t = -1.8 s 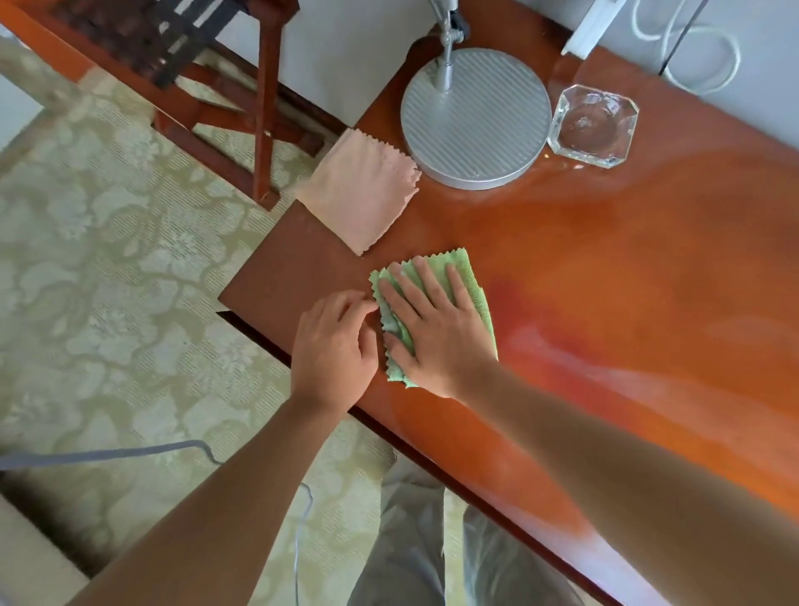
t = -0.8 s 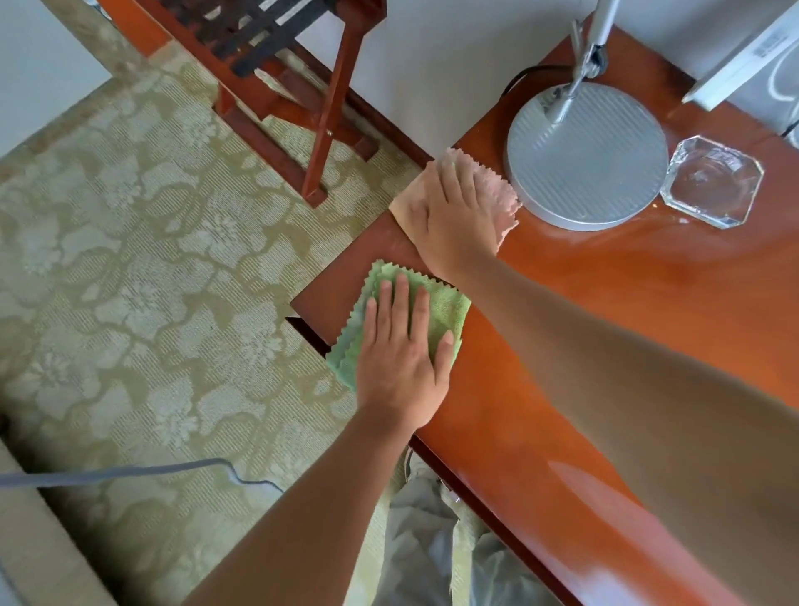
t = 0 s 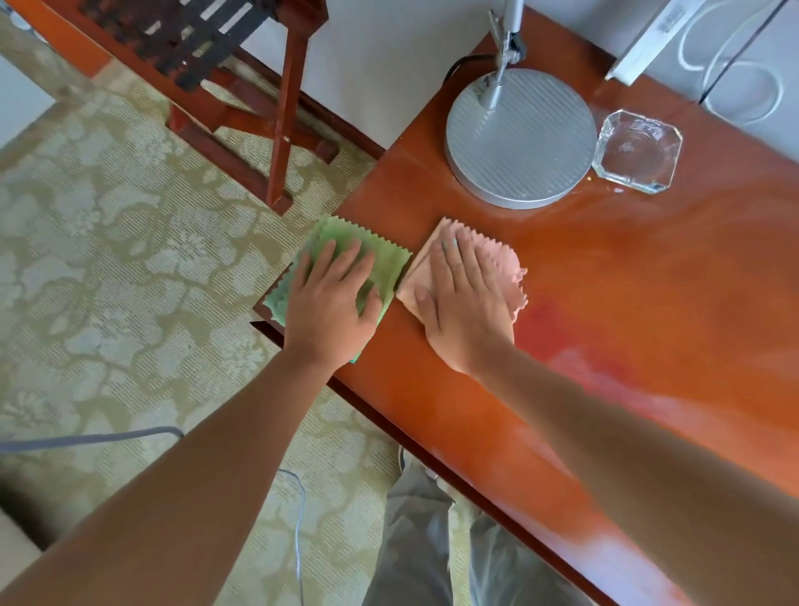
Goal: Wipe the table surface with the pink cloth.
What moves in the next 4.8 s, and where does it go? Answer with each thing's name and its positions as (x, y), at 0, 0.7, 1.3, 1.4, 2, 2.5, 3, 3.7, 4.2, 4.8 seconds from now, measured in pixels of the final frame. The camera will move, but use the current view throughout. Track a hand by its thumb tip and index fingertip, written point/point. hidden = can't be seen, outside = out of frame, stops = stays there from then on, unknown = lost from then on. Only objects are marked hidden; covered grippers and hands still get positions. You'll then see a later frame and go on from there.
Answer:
pink cloth: (463, 277) (526, 428) (561, 400) (561, 348) (531, 332) (543, 471) (624, 459) (724, 217) (673, 265) (523, 434)
left hand: (370, 287)/(362, 252) (506, 384)/(509, 371) (520, 387)/(525, 376) (504, 373)/(513, 361) (437, 372)/(444, 351) (499, 445)/(512, 433) (595, 429)/(605, 407) (702, 206)/(696, 199) (641, 268)/(638, 272) (468, 456)/(484, 459)
right hand: (423, 284)/(445, 239) (482, 445)/(497, 386) (532, 413)/(541, 358) (536, 358)/(546, 306) (494, 339)/(514, 292) (500, 480)/(519, 425) (585, 461)/(604, 406) (697, 214)/(700, 174) (652, 265)/(654, 220) (484, 446)/(496, 388)

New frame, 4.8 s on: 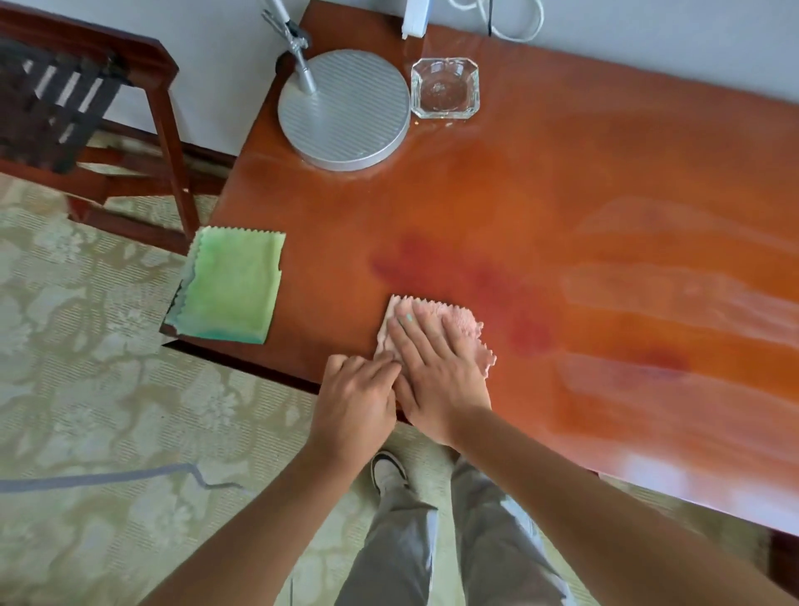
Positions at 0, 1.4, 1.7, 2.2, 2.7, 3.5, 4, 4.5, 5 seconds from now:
pink cloth: (432, 351) (577, 172) (579, 99) (638, 98) (640, 188) (617, 412) (646, 416) (677, 276) (683, 139)
left hand: (380, 381)/(395, 380) (535, 178)/(531, 172) (539, 99)/(535, 98) (602, 99)/(596, 86) (605, 192)/(598, 184) (568, 431)/(567, 418) (585, 428)/(592, 415) (652, 281)/(630, 288) (655, 142)/(643, 142)
right hand: (396, 370)/(397, 321) (549, 173)/(540, 140) (549, 100)/(544, 70) (608, 101)/(604, 69) (617, 189)/(610, 156) (582, 414)/(581, 362) (608, 420)/(606, 367) (646, 279)/(635, 238) (660, 144)/(648, 108)

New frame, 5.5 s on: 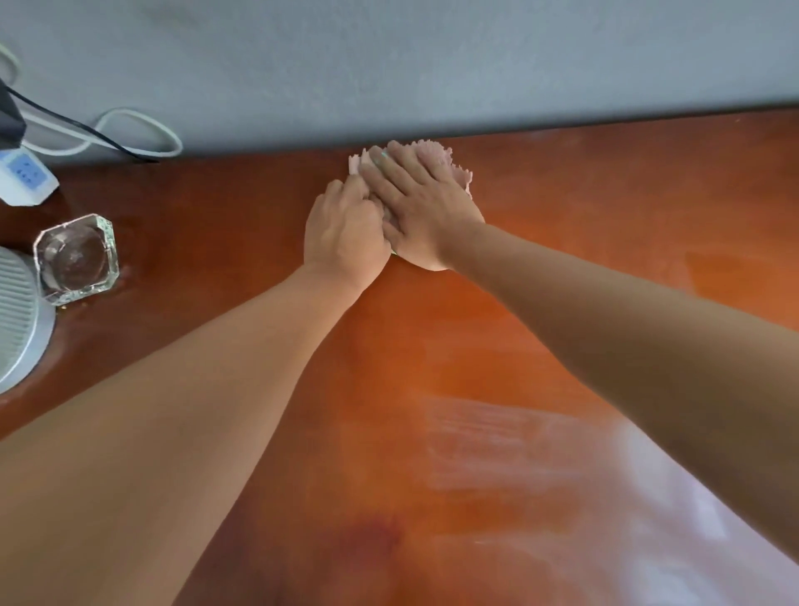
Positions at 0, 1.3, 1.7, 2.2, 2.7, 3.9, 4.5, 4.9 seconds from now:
pink cloth: (409, 196) (464, 561) outside outside (554, 411) (646, 191) (660, 312) (676, 481)
left hand: (379, 204)/(373, 199) (405, 595)/(418, 560) outside outside (514, 456)/(516, 465) (613, 207)/(607, 174) (624, 328)/(614, 301) (633, 498)/(623, 457)
right hand: (376, 213)/(369, 162) (422, 577)/(426, 492) outside/(422, 559) outside/(514, 547) (518, 438)/(504, 360) (607, 215)/(602, 152) (623, 338)/(612, 263) (631, 504)/(627, 416)

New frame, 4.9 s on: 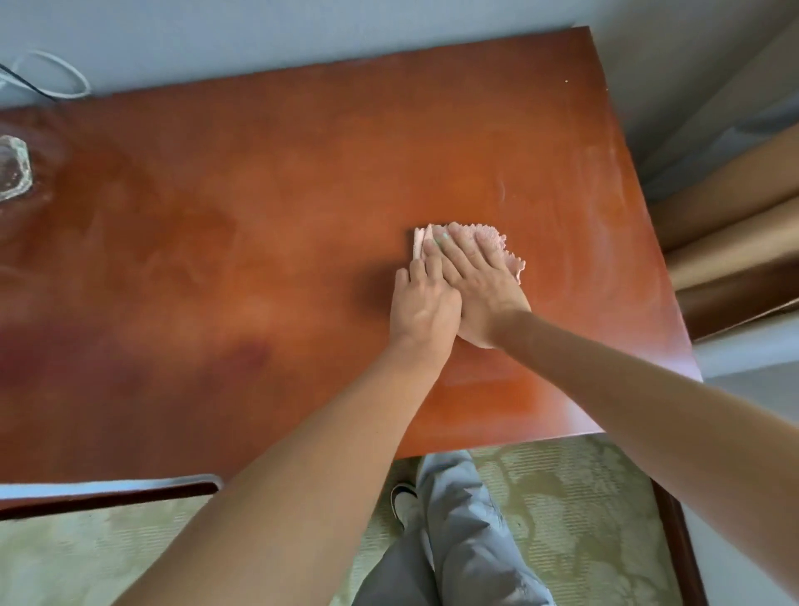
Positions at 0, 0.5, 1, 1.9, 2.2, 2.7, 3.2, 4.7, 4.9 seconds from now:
pink cloth: (467, 275) (467, 379) (525, 383) (519, 180) (490, 118) (466, 73) (486, 152) (627, 331) (620, 269)
left hand: (437, 288)/(435, 269) (442, 412)/(441, 400) (501, 394)/(496, 357) (499, 193)/(491, 163) (468, 132)/(458, 108) (446, 87)/(437, 55) (462, 162)/(455, 147) (621, 343)/(598, 325) (612, 268)/(588, 244)
right hand: (436, 294)/(434, 238) (435, 398)/(431, 338) (489, 405)/(484, 343) (502, 198)/(480, 154) (477, 130)/(450, 100) (447, 95)/(433, 54) (461, 176)/(451, 132) (598, 358)/(580, 305) (590, 295)/(576, 242)

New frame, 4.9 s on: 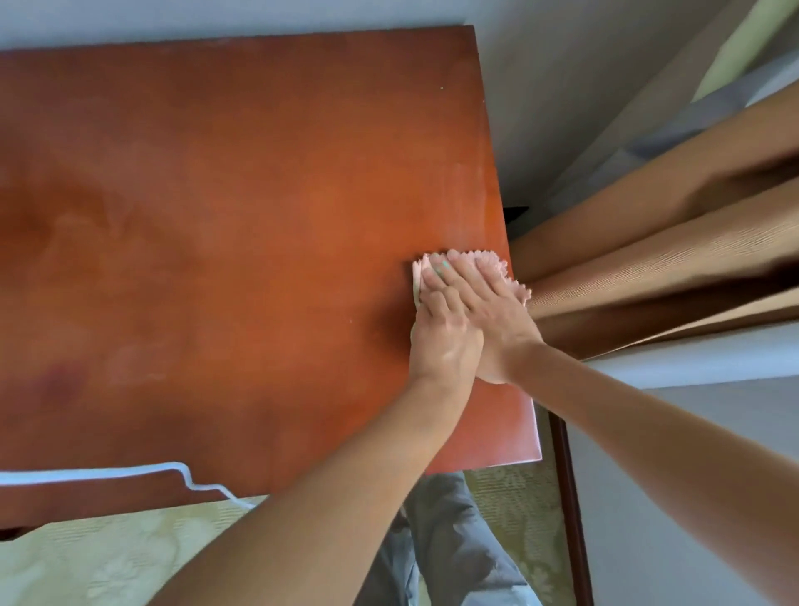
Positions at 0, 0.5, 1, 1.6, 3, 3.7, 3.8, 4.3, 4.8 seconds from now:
pink cloth: (468, 302) (495, 336) (501, 411) (465, 252) (386, 251) (387, 148) (412, 168) (468, 166) (458, 59)
left hand: (451, 305)/(440, 273) (484, 341)/(484, 289) (473, 460)/(480, 432) (445, 247)/(441, 203) (361, 258)/(357, 206) (353, 162)/(351, 122) (377, 180)/(377, 139) (454, 162)/(449, 122) (428, 63)/(434, 5)
right hand: (441, 327)/(433, 269) (459, 358)/(461, 298) (463, 435)/(465, 372) (434, 274)/(429, 215) (354, 279)/(346, 219) (361, 167)/(353, 111) (383, 186)/(377, 127) (440, 185)/(436, 125) (424, 77)/(429, 17)

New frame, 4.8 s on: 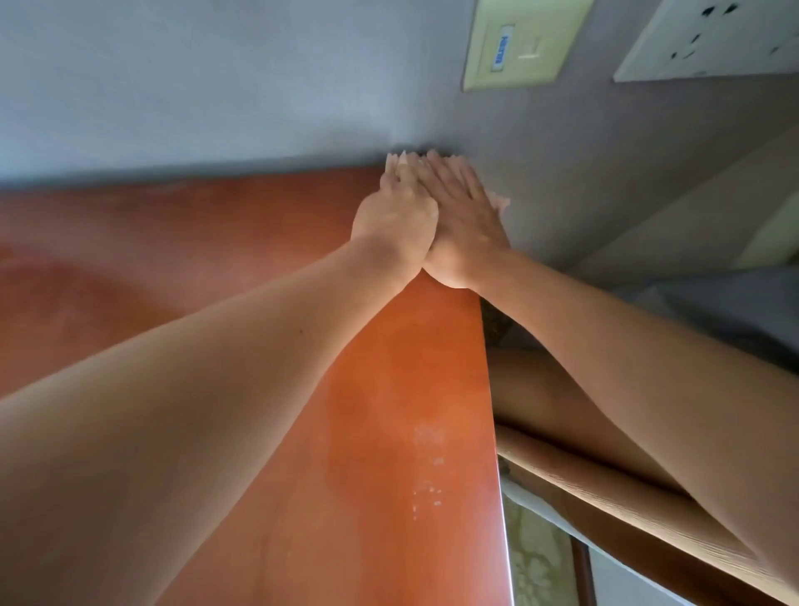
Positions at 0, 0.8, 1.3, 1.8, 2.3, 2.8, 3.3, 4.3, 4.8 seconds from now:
pink cloth: (443, 205) (416, 484) outside (300, 592) (320, 422) (434, 262) (442, 224) outside outside
left hand: (406, 212)/(413, 149) (373, 503)/(371, 441) outside (271, 593)/(255, 535) (293, 434)/(281, 373) (406, 273)/(403, 210) (405, 227)/(411, 166) outside outside
right hand: (403, 223)/(409, 158) (375, 511)/(372, 431) outside/(319, 587) (275, 603)/(250, 543) (286, 446)/(268, 375) (399, 283)/(398, 213) (407, 245)/(409, 178) outside/(148, 588) outside

